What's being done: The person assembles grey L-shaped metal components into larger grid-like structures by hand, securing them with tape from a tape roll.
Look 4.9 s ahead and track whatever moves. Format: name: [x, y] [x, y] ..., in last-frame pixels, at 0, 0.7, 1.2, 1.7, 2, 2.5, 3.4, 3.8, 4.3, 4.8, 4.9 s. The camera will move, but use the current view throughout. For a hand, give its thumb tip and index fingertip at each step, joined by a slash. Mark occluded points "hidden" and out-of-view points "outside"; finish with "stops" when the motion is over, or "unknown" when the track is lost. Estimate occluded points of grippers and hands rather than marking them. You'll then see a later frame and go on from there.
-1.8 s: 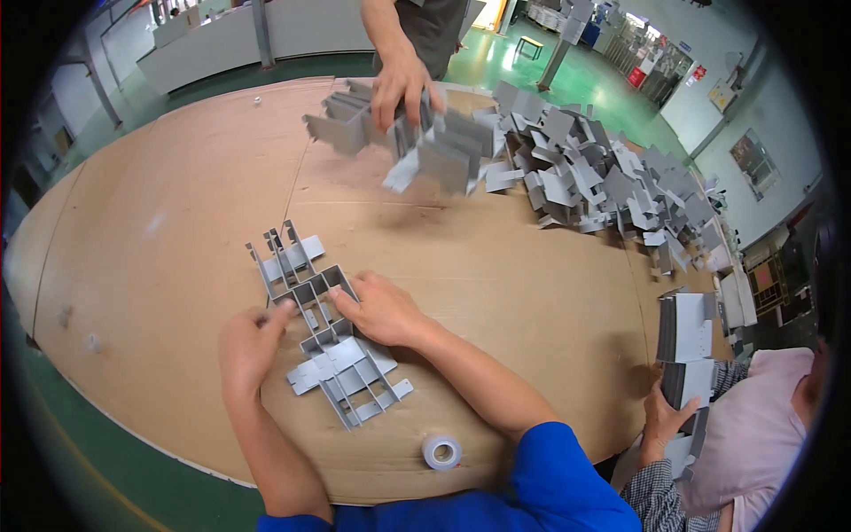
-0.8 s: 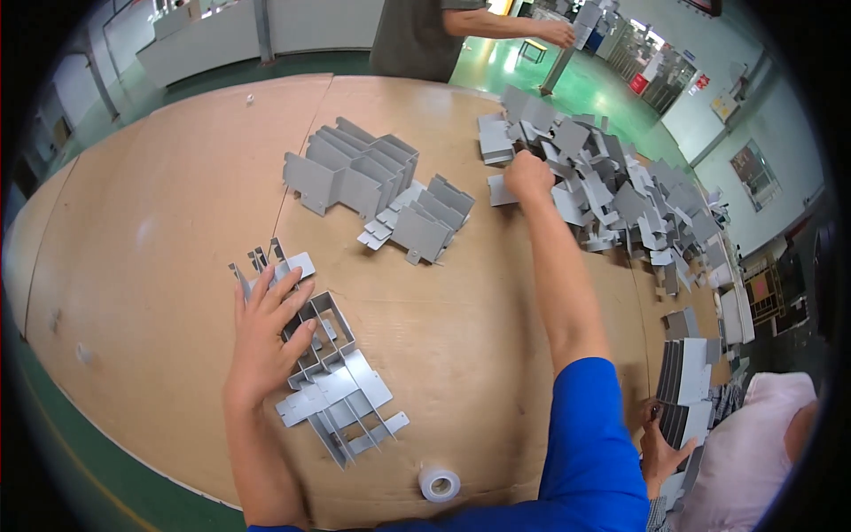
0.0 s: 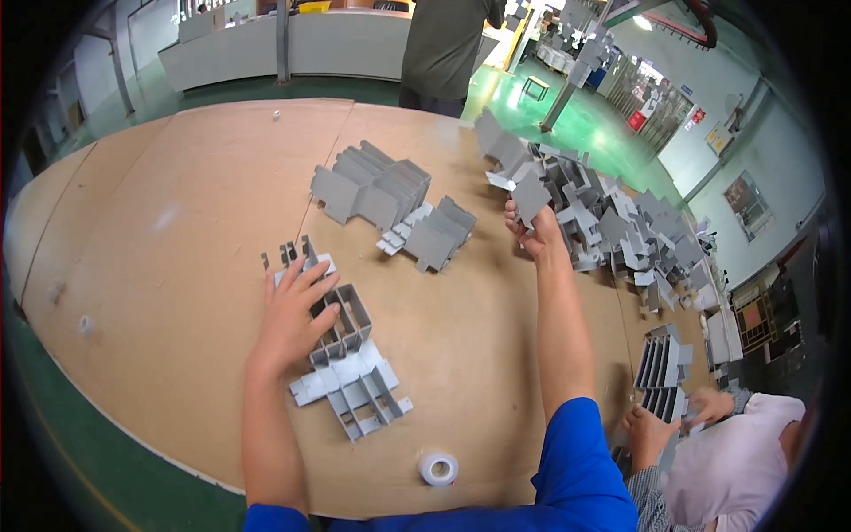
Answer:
grey metal grid assembly: [339, 340] [344, 333] [343, 335] [342, 325] [330, 332] [423, 327] [454, 362] [458, 373] stops
grey L-shaped metal piece: [515, 170] [389, 295] [383, 318] [378, 312] [364, 319] hidden hidden hidden hidden hidden hidden
white tape roll: [439, 468] [439, 468] [439, 468] [439, 468] [439, 468] [439, 468] [439, 468] [439, 468] [454, 479] [454, 492] [459, 502]
left hand: [335, 310]/[335, 279] [339, 298]/[337, 270] [338, 297]/[332, 261] [281, 300]/[276, 300] [308, 306]/[316, 323] [427, 378]/[411, 301] [424, 414]/[425, 344] [379, 420]/[367, 370] [439, 497]/[435, 477] [438, 477]/[438, 470] [423, 458]/[425, 453]
right hand: [522, 194]/[512, 197] [401, 335]/[398, 324] [397, 355]/[393, 335] [365, 291]/[371, 309] [348, 295]/[343, 298] [465, 392]/[494, 263] [488, 436]/[530, 306] [518, 416]/[530, 380] [461, 469]/[462, 458] [456, 483]/[445, 472] [458, 498]/[443, 486]

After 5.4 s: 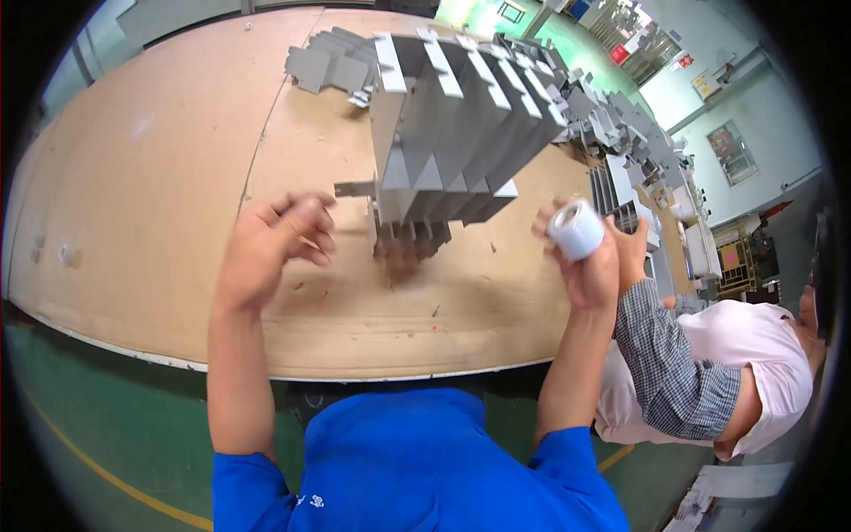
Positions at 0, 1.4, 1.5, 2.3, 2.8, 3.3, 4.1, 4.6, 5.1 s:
grey metal grid assembly: [436, 180] [436, 180] [436, 180] [446, 179] [463, 183] [458, 175] [468, 218] [487, 201] [501, 228]
white tape roll: [576, 230] hidden hidden [505, 249] [489, 274] [417, 282] [485, 297] [514, 304] [481, 120]
left hand: [316, 201]/[330, 203] [321, 140]/[314, 150] [350, 145]/[341, 154] [470, 225]/[406, 186] [470, 231]/[412, 180] [473, 227]/[427, 185] [469, 267]/[444, 196] [478, 237]/[460, 179] [489, 264]/[483, 193]
right hand: [578, 213]/[557, 199] [661, 250]/[644, 244] [551, 138]/[532, 129] [524, 237]/[495, 216] [509, 253]/[509, 232] [450, 256]/[433, 245] [515, 142]/[501, 144] [532, 296]/[523, 269] [478, 102]/[462, 99]

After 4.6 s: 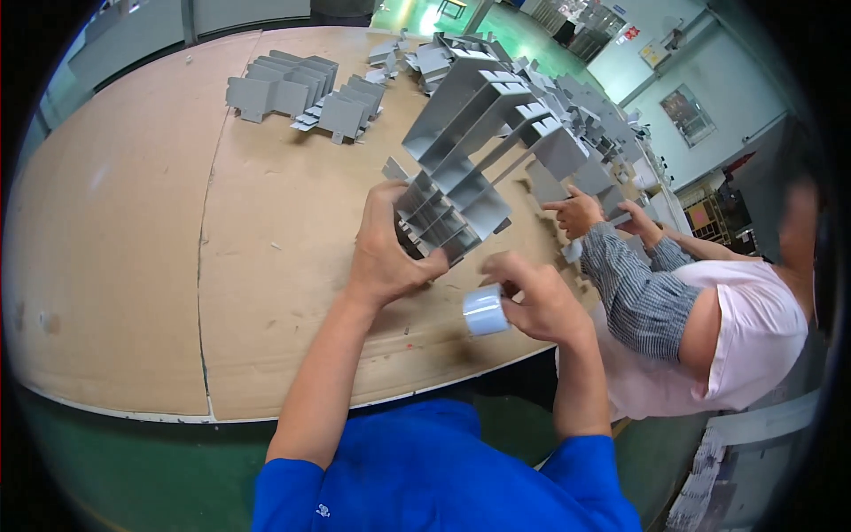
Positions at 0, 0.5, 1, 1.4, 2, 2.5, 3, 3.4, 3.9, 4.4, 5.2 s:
grey metal grid assembly: [443, 210] [475, 236] [474, 233] [380, 212] [382, 321] [313, 239] [314, 256] [315, 255] [314, 246] [120, 245] [92, 278]
white tape roll: [485, 310] [407, 130] [417, 250] [423, 310] [412, 151] [353, 310] [371, 311] [486, 376] [445, 297] [455, 271] [401, 282]
left hand: [439, 247]/[412, 191] [454, 274]/[437, 203] [456, 265]/[446, 197] [382, 228]/[358, 180] [355, 352]/[369, 275] [307, 262]/[290, 216] [343, 291]/[345, 273] [357, 273]/[347, 258] [345, 282]/[323, 208] [132, 261]/[103, 222] [266, 101]/[268, 127]
right hand: [502, 298]/[489, 273] [420, 109]/[403, 108] [528, 196]/[516, 193] [412, 298]/[420, 272] [424, 131]/[407, 127] [345, 299]/[343, 279] [362, 304]/[355, 285] [475, 353]/[464, 350] [448, 287]/[446, 280] [463, 269]/[458, 259] [347, 42]/[356, 58]

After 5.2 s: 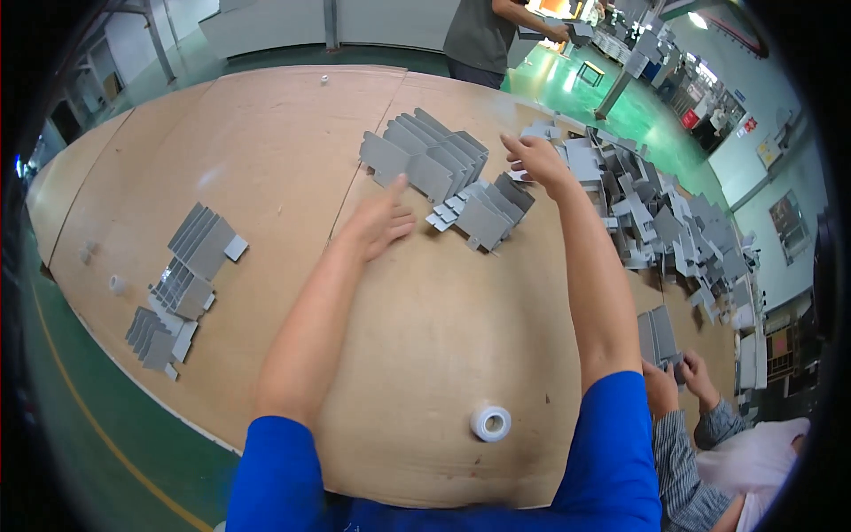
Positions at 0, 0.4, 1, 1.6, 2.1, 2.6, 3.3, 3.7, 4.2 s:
white tape roll: [491, 424] [491, 424] [491, 424] [491, 424] [491, 424] [491, 424] [478, 453] [472, 470] [581, 432]
grey metal grid assembly: [447, 177] [443, 174] [445, 308] [442, 343] [441, 351] [446, 363] stops
left hand: [404, 178]/[401, 199] [436, 153]/[429, 172] [435, 345]/[427, 259] [417, 380]/[421, 318] [415, 393]/[412, 319] [338, 391]/[315, 330] [466, 466]/[473, 438] [447, 434]/[448, 435] [375, 412]/[393, 403]
right hand: [501, 132]/[505, 149] [449, 141]/[453, 163] [487, 347]/[515, 214] [462, 398]/[490, 279] [452, 406]/[519, 275] [514, 407]/[532, 384] [486, 449]/[481, 436] [480, 469]/[461, 453] [576, 429]/[555, 410]

